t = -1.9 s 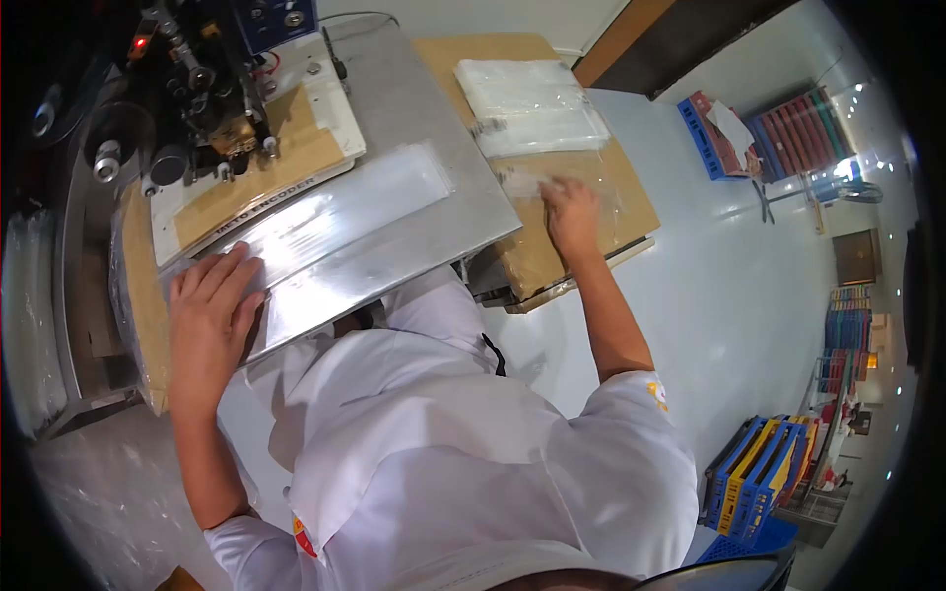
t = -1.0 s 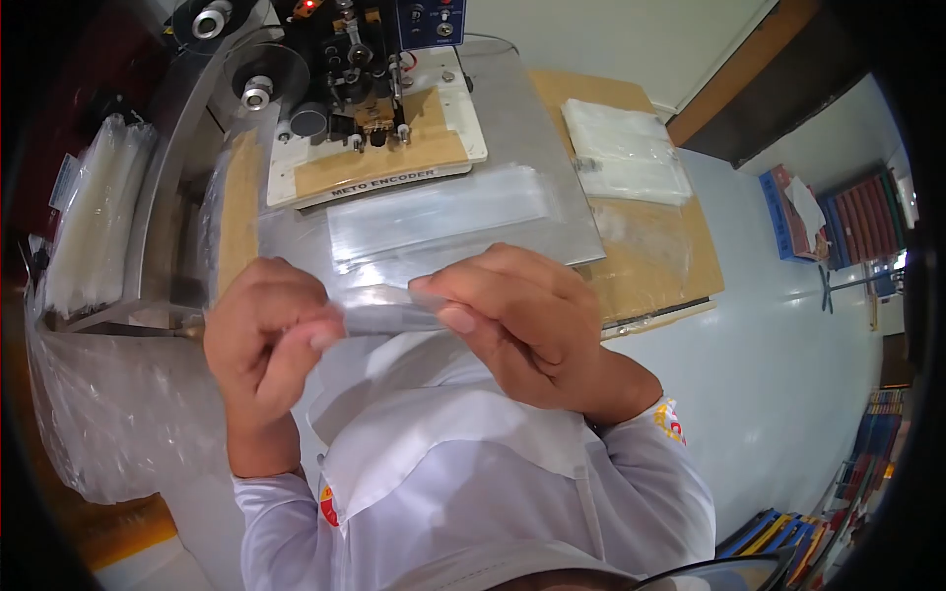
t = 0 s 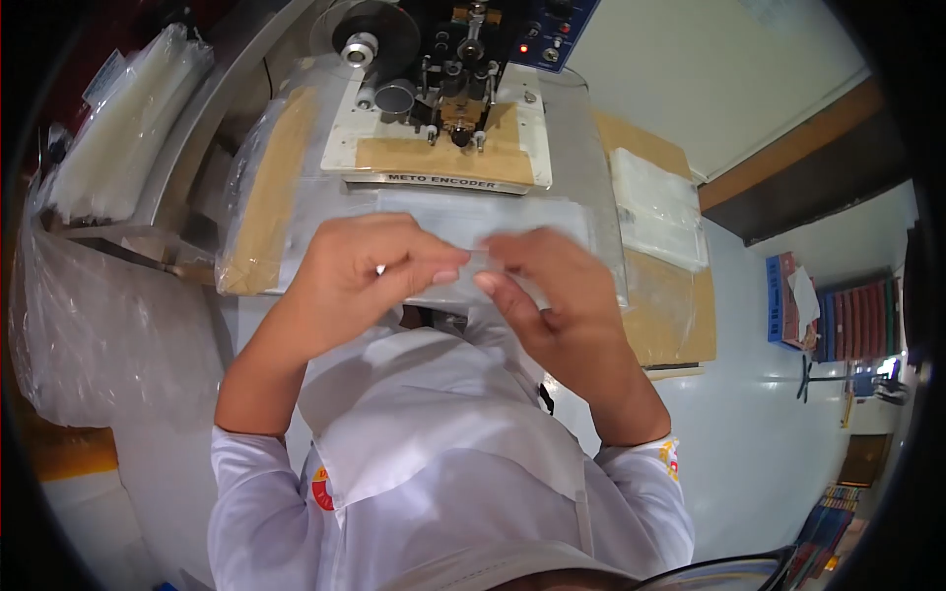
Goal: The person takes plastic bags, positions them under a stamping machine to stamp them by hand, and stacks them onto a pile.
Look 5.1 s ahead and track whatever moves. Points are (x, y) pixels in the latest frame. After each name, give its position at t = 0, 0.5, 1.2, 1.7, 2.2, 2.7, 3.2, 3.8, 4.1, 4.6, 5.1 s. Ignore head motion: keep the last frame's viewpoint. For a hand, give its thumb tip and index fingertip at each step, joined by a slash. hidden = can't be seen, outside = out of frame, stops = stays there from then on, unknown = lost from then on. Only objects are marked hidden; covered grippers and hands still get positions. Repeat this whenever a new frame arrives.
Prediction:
clear plastic bag: (470, 288) (465, 212) (435, 168) (563, 208) (648, 293) (667, 291) stops
clear plastic bag: (473, 219) (473, 219) (473, 219) (473, 219) (473, 219) (356, 229) (336, 246) (398, 279) (400, 276) (419, 288) (457, 260)
left hand: (439, 283)/(449, 256) (421, 165)/(426, 172) (324, 205)/(325, 178) (370, 241)/(373, 203) (400, 253)/(423, 225) (382, 201)/(408, 187) (375, 212)/(390, 191) (457, 337)/(439, 327) (453, 351)/(435, 342) (394, 282)/(406, 258) (401, 219)/(408, 220)
right hand: (484, 284)/(483, 247) (521, 220)/(494, 188) (532, 157)/(509, 136) (580, 163)/(554, 135) (637, 305)/(639, 285) (681, 280)/(700, 258) (643, 293)/(672, 253) (440, 334)/(445, 315) (466, 315)/(464, 305) (450, 299)/(442, 279) (458, 283)/(445, 239)

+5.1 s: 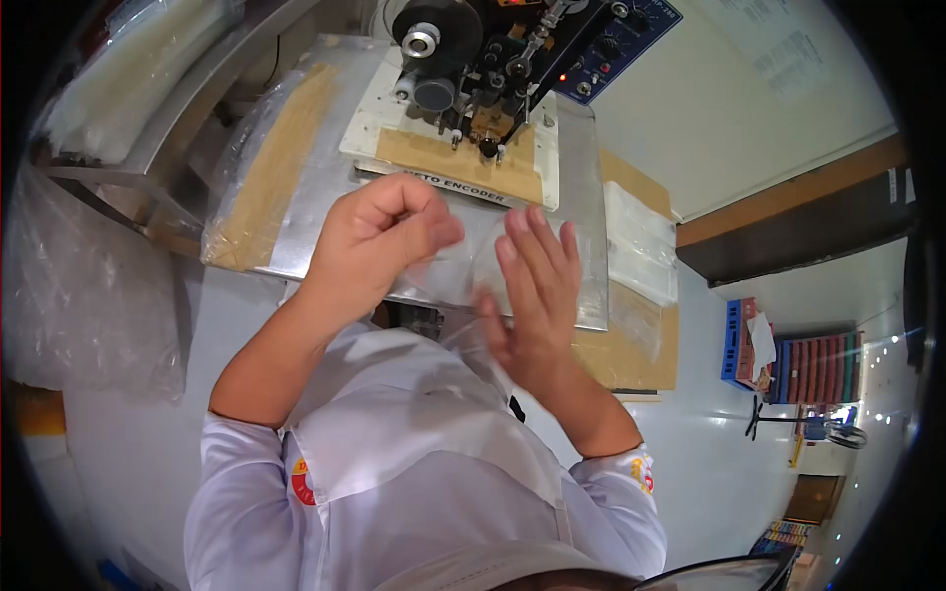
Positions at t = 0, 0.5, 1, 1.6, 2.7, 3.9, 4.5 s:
clear plastic bag: (466, 266) (452, 179) (450, 172) (603, 258) (638, 316) stops
clear plastic bag: (472, 235) (472, 235) (472, 235) (472, 235) (388, 225) (419, 283) (473, 223)
left hand: (442, 218)/(444, 220) (390, 187)/(389, 142) (363, 199)/(359, 153) (421, 257)/(435, 214) (400, 223)/(432, 219) (465, 256)/(481, 217) (459, 188)/(459, 181)
right hand: (476, 289)/(483, 245) (531, 215)/(513, 182) (531, 185)/(509, 154) (641, 225)/(628, 191) (572, 299)/(609, 239) (460, 314)/(458, 301) (520, 248)/(500, 211)

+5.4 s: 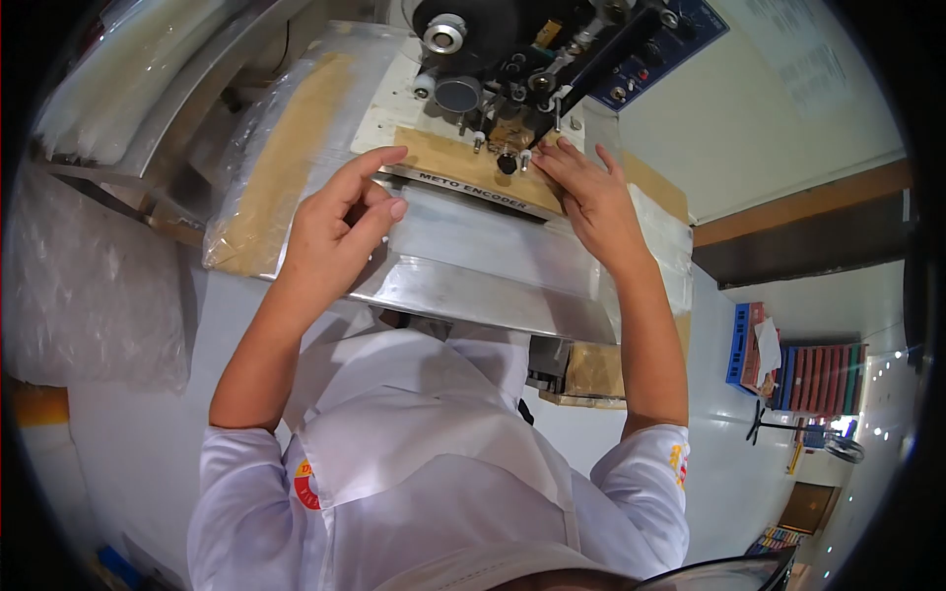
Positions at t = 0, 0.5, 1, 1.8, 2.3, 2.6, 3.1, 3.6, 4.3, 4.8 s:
clear plastic bag: (480, 180) (659, 261) (649, 325) (649, 325) (649, 325) (649, 325) (649, 325) (649, 325) hidden hidden
clear plastic bag: (480, 239) (480, 239) (522, 254) (531, 393) (477, 320) (483, 315) (507, 215) (503, 197) (505, 178) (506, 180)
left hand: (400, 209)/(400, 159) (423, 261)/(443, 228) (427, 234)/(459, 221) (502, 408)/(460, 396) (456, 345)/(467, 292) (476, 297)/(473, 270) (492, 174)/(488, 179) (477, 225)/(486, 188) (476, 220)/(491, 184) (474, 203)/(489, 171)
right hand: (570, 187)/(536, 153) (695, 251)/(688, 216) (682, 306)/(696, 289) (522, 386)/(530, 374) (501, 347)/(499, 332) (513, 320)/(517, 312) (510, 292)/(547, 220) (533, 228)/(535, 198) (540, 189)/(537, 164) (536, 183)/(539, 158)

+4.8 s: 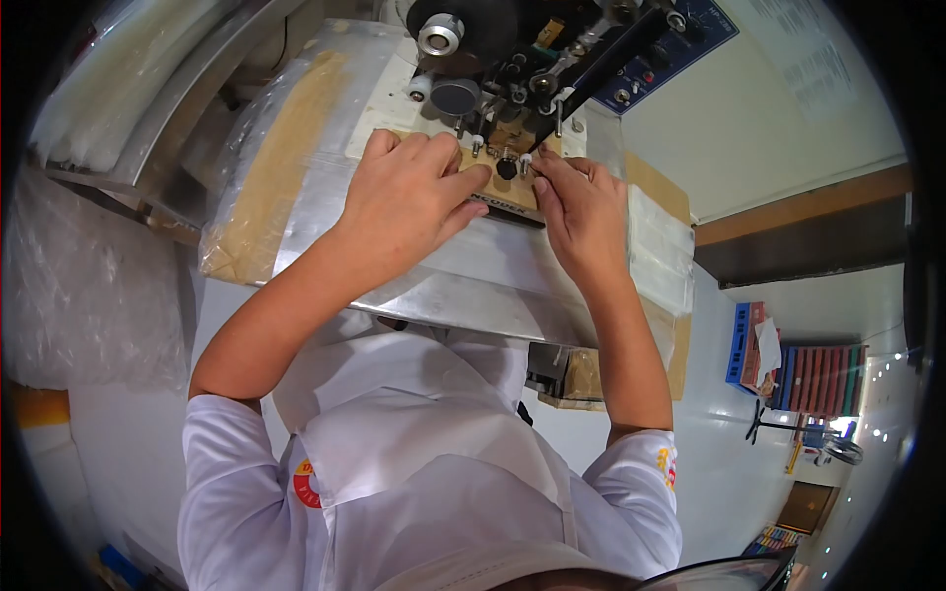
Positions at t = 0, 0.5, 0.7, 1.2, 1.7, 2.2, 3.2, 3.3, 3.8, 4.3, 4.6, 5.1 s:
clear plastic bag: (506, 185) (640, 277) (649, 309) (654, 333) (654, 333) (654, 333) (654, 333) hidden hidden hidden hidden hidden
clear plastic bag: (495, 251) (495, 251) (495, 251) (435, 266) (462, 265) (444, 335) (487, 201) (497, 204) (511, 186) (590, 231) (656, 298) (670, 355)
left hand: (472, 210)/(487, 177) (419, 273)/(443, 221) (409, 264)/(434, 229) (477, 307)/(515, 302) (457, 427)/(424, 409) (429, 354)/(415, 308) (438, 199)/(440, 178) (444, 223)/(452, 201) (477, 205)/(474, 183) (456, 228)/(463, 188) (406, 267)/(427, 232) (420, 262)/(434, 248)
right hand: (536, 188)/(539, 162) (660, 267)/(656, 245) (679, 302)/(682, 282) (654, 357)/(694, 331) (462, 401)/(469, 382) (496, 378)/(494, 366) (565, 243)/(536, 211) (567, 232)/(539, 198) (562, 189)/(553, 162) (604, 198)/(589, 162) (674, 292)/(675, 262) (666, 301)/(698, 283)

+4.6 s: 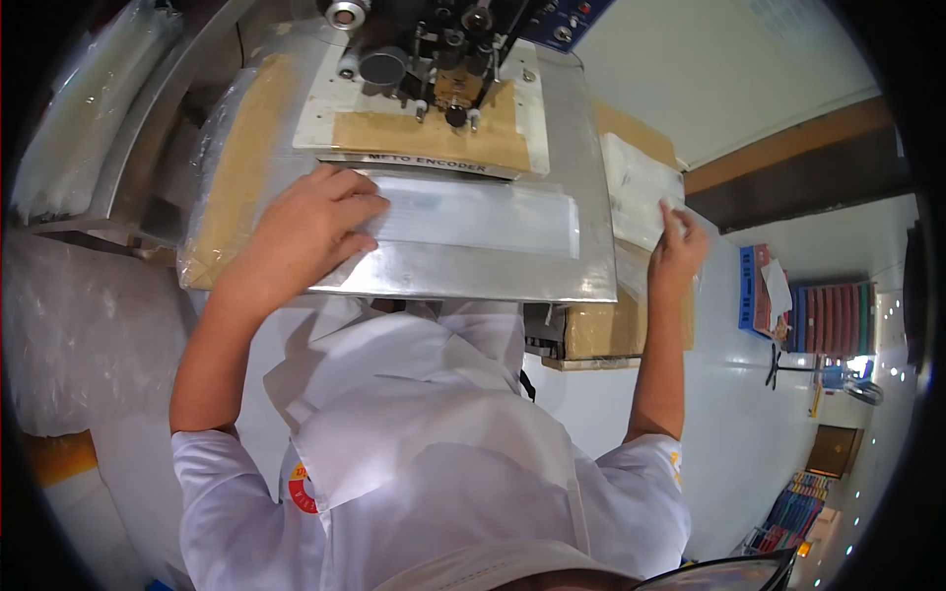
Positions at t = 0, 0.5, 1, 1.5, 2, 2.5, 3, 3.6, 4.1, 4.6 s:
clear plastic bag: (646, 244) (664, 300) (664, 300) (664, 300) (664, 300) (664, 300) hidden hidden hidden hidden
clear plastic bag: (466, 216) (468, 214) (337, 260) (377, 227) (384, 261) (367, 286) (456, 264) (463, 164) (470, 149) (499, 130)
left hand: (366, 245)/(382, 206) (374, 236)/(385, 219) (308, 323)/(308, 312) (232, 141)/(227, 117) (375, 256)/(375, 255) (352, 279)/(362, 232) (365, 236)/(351, 261) (419, 194)/(424, 159) (430, 173)/(430, 132) (388, 236)/(397, 192)
right hand: (666, 236)/(661, 203) (653, 244)/(685, 220) (441, 369)/(433, 346) (460, 203)/(450, 180) (421, 280)/(405, 268) (410, 285)/(398, 254) (529, 279)/(515, 261) (529, 168)/(493, 134) (530, 139)/(502, 111) (537, 140)/(501, 110)

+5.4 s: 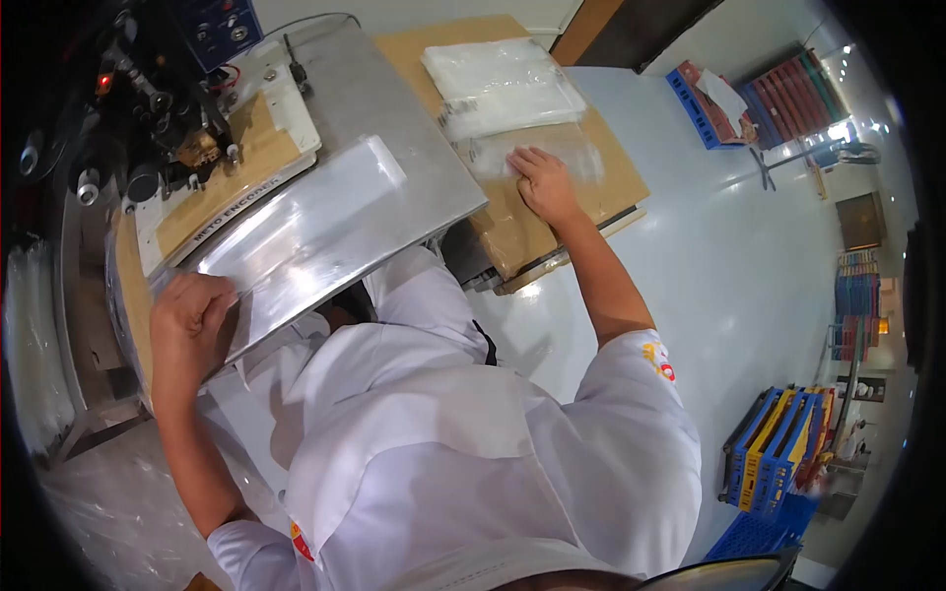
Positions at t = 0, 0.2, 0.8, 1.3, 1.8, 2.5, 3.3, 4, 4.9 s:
clear plastic bag: (303, 219) (291, 225) (258, 369) (235, 375) (206, 349) (181, 212) (297, 127) (421, 184) (421, 184)
clear plastic bag: hidden hidden (300, 221) (300, 221) (300, 221) (300, 221) (300, 221) (302, 217) (232, 350)
left hand: (224, 303)/(226, 287) (218, 304)/(220, 287) (303, 405)/(260, 406) (209, 388)/(189, 367) (197, 324)/(196, 319) (215, 241)/(203, 216) (230, 286)/(208, 249) (239, 299)/(234, 288) (212, 363)/(200, 369)
right hand: (521, 178)/(508, 157) (524, 145)/(529, 116) (301, 385)/(277, 371) (275, 375)/(269, 363) (256, 338)/(199, 299) (300, 145)/(245, 148) (377, 77)/(321, 71) (500, 116)/(507, 84) (253, 346)/(237, 342)

